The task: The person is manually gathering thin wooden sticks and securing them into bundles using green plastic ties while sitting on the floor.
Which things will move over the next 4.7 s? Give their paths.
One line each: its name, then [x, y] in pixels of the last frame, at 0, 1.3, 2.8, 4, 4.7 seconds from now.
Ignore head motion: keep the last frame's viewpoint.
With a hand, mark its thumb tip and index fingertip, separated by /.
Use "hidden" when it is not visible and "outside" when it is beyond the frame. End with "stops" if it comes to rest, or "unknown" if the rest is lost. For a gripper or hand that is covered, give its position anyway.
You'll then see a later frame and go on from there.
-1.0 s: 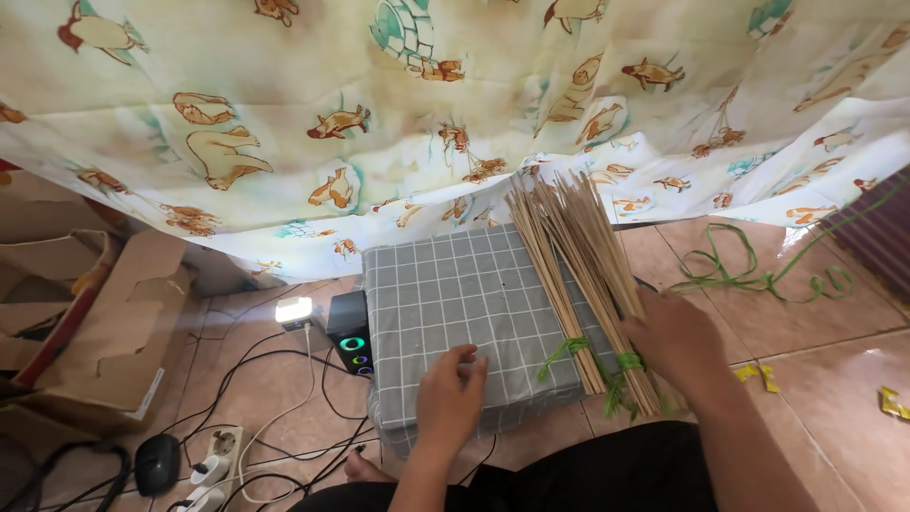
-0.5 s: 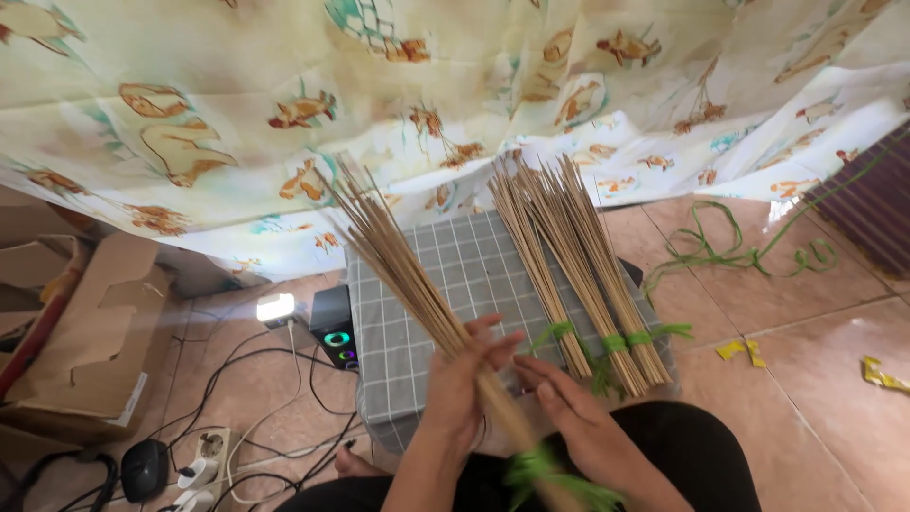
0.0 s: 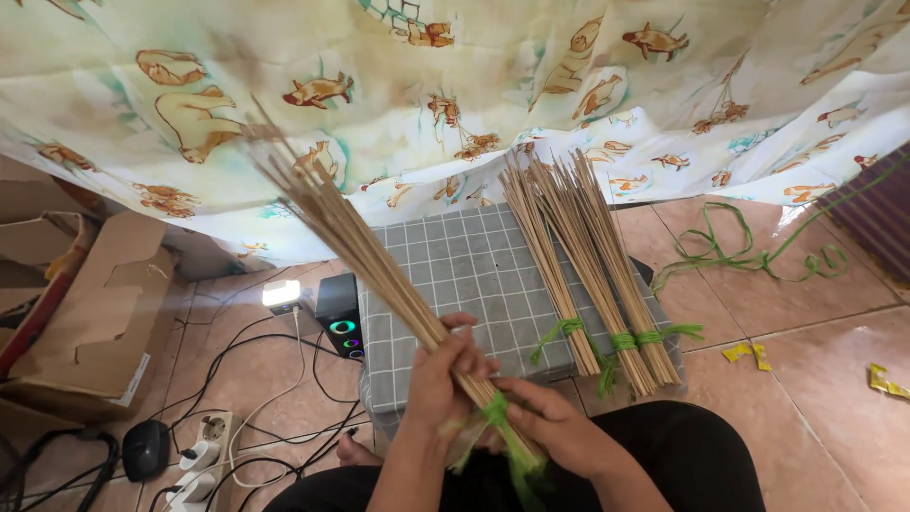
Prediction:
bundle of thin wooden sticks: [391, 292] [338, 282] [371, 311] [311, 279] [267, 233]
green plastic tie: [496, 412] [465, 397] [485, 408] [485, 416] [535, 285]
left hand: [462, 334]/[468, 316] [431, 334]/[430, 308] [436, 328]/[441, 311] [416, 325]/[436, 346] [421, 312]/[436, 326]
right hand: [508, 418]/[482, 388] [502, 443]/[496, 437] [595, 343]/[534, 347] [473, 429]/[478, 412] [507, 333]/[515, 302]

